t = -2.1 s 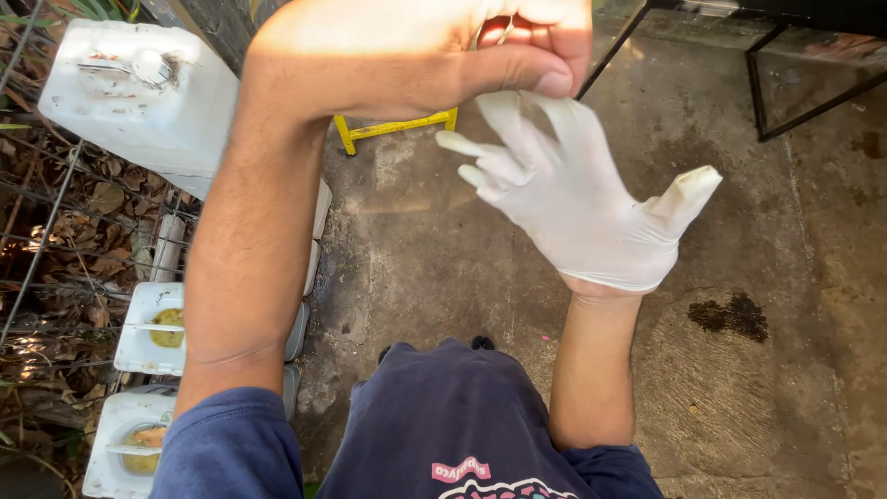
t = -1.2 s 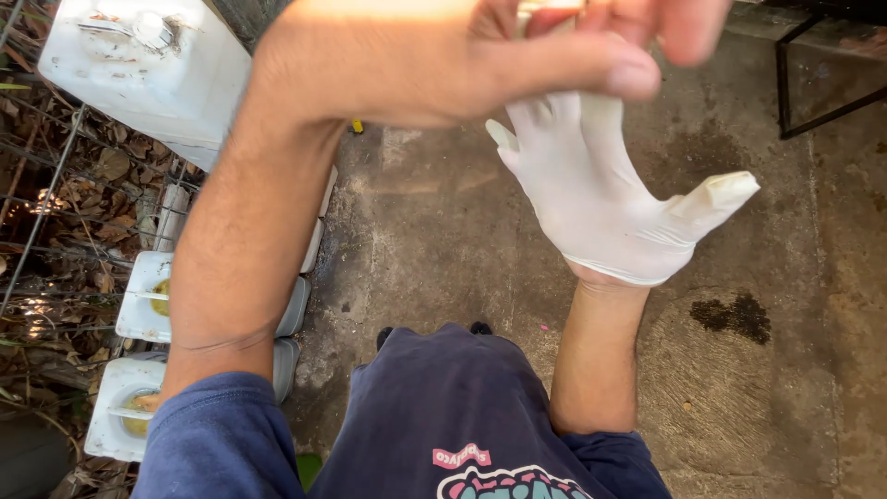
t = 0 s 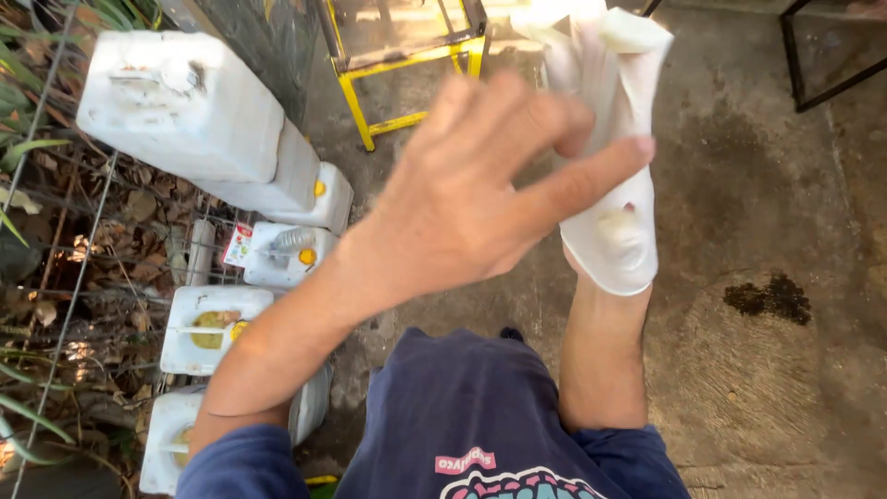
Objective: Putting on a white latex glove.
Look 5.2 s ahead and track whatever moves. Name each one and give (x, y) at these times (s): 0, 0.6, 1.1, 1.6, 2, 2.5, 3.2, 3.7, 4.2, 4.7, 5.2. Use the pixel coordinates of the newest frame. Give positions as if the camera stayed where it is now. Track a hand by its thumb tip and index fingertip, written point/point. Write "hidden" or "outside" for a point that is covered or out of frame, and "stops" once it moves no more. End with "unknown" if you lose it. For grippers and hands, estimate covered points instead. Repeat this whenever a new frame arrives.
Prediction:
white latex glove: (607, 152) (624, 184) (614, 181) (606, 177) (592, 154) (640, 149) (635, 160) (620, 191) (598, 232) (608, 170) (614, 142)
left hand: (577, 183)/(631, 132) (584, 230)/(608, 199) (522, 78)/(510, 16) (528, 90)/(533, 51) (541, 113)/(547, 96) (574, 135)/(569, 113) (588, 167)/(569, 165) (533, 81)/(550, 26) (526, 127)/(537, 100) (574, 169)/(548, 165) (589, 196)/(580, 184)
right hand: (637, 192)/(596, 104) (555, 239)/(572, 80) (524, 232)/(598, 78) (483, 214)/(557, 71) (494, 175)/(530, 92) (544, 129)/(625, 52) (550, 153)/(603, 82) (516, 201)/(596, 88) (516, 285)/(569, 103) (539, 212)/(552, 156) (544, 196)/(575, 123)

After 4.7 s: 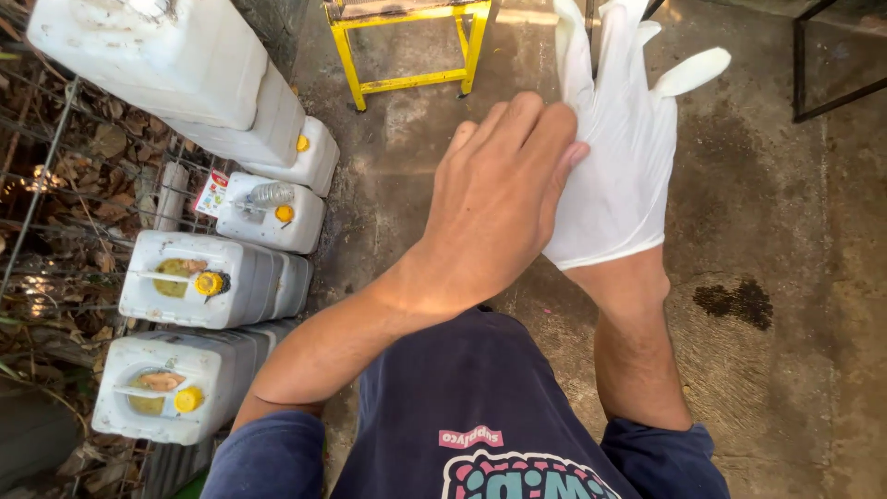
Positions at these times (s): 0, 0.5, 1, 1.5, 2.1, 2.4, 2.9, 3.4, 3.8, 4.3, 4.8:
white latex glove: (621, 159) (631, 130) (677, 157) (707, 155) (700, 153) (703, 163) (694, 162) (681, 173) (645, 175) (662, 166) (647, 178)
left hand: (588, 154)/(561, 148) (598, 185)/(591, 171) (601, 93)/(608, 70) (619, 92)/(626, 54) (648, 132)/(642, 112) (614, 167)/(628, 136) (631, 117)/(624, 102) (593, 148)/(588, 142) (605, 100)/(581, 103) (599, 119)/(585, 133) (578, 123)/(570, 132)
right hand: (539, 197)/(561, 138) (548, 181)/(590, 104) (842, 127)/(674, 33) outside/(746, 15) (877, 105)/outside outside outside (871, 119)/(660, 21) (791, 205)/(703, 27) (809, 169)/(704, 21) (865, 190)/(715, 33)

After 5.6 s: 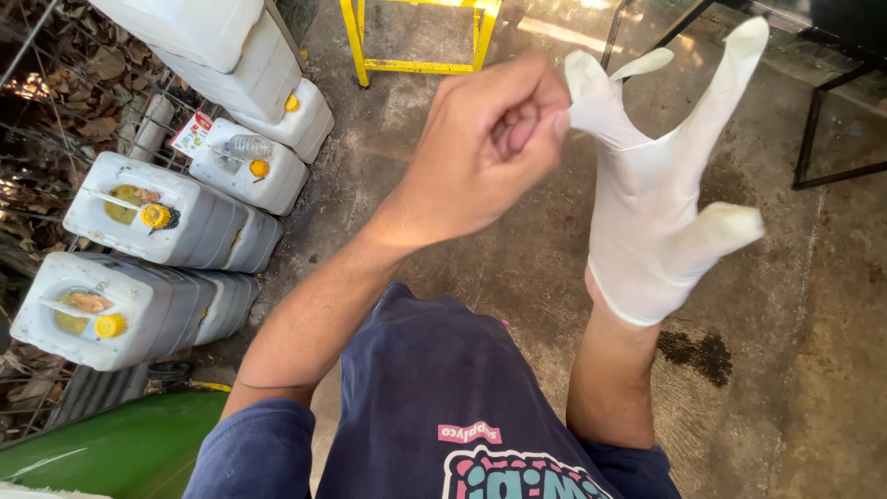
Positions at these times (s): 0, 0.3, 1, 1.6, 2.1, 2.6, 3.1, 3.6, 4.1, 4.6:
white latex glove: (649, 201) (616, 197) (575, 194) (468, 224) (244, 181) outside outside (120, 149) outside (45, 182)
left hand: (569, 125)/(552, 132) (550, 143)/(550, 144) (527, 135)/(530, 117) (392, 124)/(395, 92) (132, 148)/(106, 142) outside outside outside outside outside
right hand: (788, 239)/(728, 39) (741, 267)/(698, 80) (462, 268)/(542, 106) (682, 255)/(567, 37) (382, 124)/(265, 24) (7, 153)/(28, 3) outside/(12, 22) (224, 85)/(220, 28) outside (180, 49)/(41, 2)

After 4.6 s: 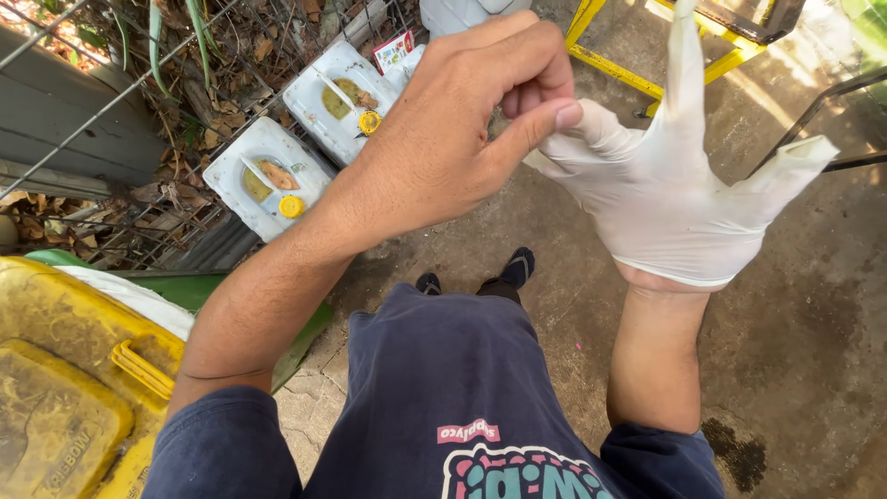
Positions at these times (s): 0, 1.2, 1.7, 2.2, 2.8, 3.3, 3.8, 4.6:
white latex glove: (665, 187) (670, 183) (635, 170) (645, 175) (675, 172) (675, 181) (683, 207) (691, 203)
left hand: (579, 111)/(552, 98) (622, 137)/(615, 119) (619, 116)/(628, 96) (593, 117)/(600, 104) (626, 36)/(626, 24) (635, 94)/(634, 68) (665, 128)/(643, 115) (642, 133)/(643, 116)
right hand: (874, 154)/(682, 25) (873, 170)/(735, 25) (628, 214)/(664, 82) (642, 210)/(712, 78) (621, 117)/(778, 71) (652, 127)/(775, 74) (754, 114)/(773, 55) (863, 196)/(770, 43)

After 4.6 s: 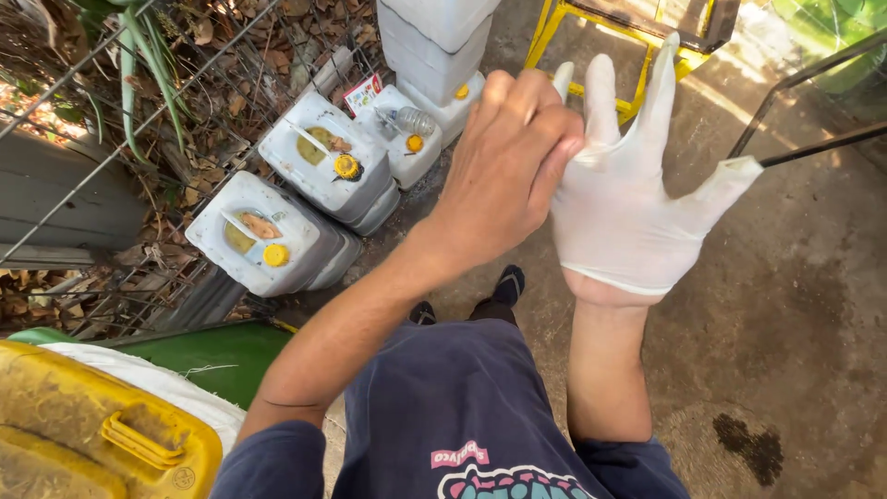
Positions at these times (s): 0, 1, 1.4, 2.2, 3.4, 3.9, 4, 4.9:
white latex glove: (624, 194) (696, 190) (835, 95) (864, 30) (720, 53) (694, 92) (691, 109) (664, 118)
left hand: (570, 138)/(567, 124) (659, 137)/(660, 85) (830, 113)/(819, 67) (863, 45)/(829, 43) outside (614, 31)/(604, 37) (603, 84)/(604, 86) (617, 103)/(620, 93)
right hand: (766, 170)/(665, 51) outside/(754, 35) outside/(778, 16) (794, 94)/(746, 21) (701, 99)/outside (709, 140)/(579, 49) (737, 150)/(595, 32) (714, 31)/(565, 56)

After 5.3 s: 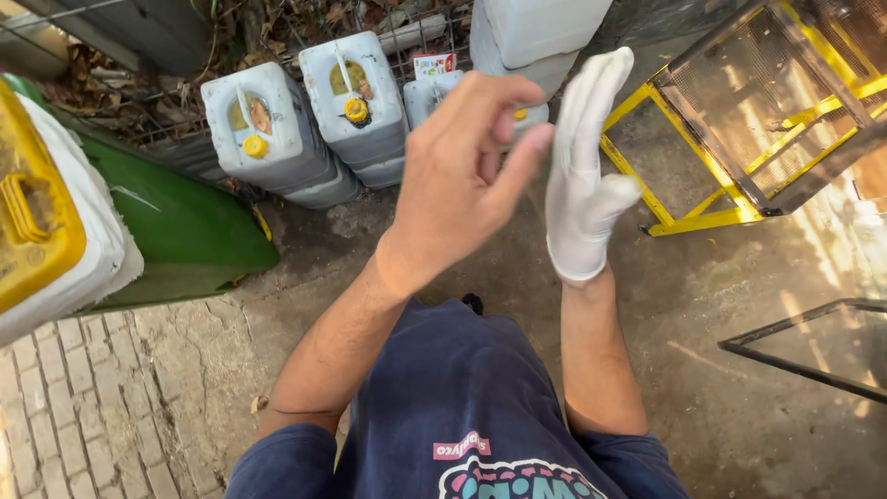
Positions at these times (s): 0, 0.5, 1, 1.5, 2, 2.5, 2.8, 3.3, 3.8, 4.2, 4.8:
white latex glove: (582, 180) (588, 162) (607, 179) (548, 135) (271, 125) (218, 101) (196, 86) (161, 79) (167, 73) (149, 88) (159, 96)
left hand: (545, 136)/(534, 101) (564, 140)/(542, 138) (583, 154)/(557, 160) (519, 69)/(493, 76) (234, 72)/(226, 70) outside outside outside (74, 5)/outside outside outside
right hand: (665, 173)/(584, 85) (543, 186)/(558, 134) (613, 189)/(605, 85) (528, 148)/(538, 53) (233, 68)/outside (329, 63)/(253, 3) (310, 36)/outside (283, 51)/outside (295, 46)/outside (292, 65)/outside (318, 83)/outside

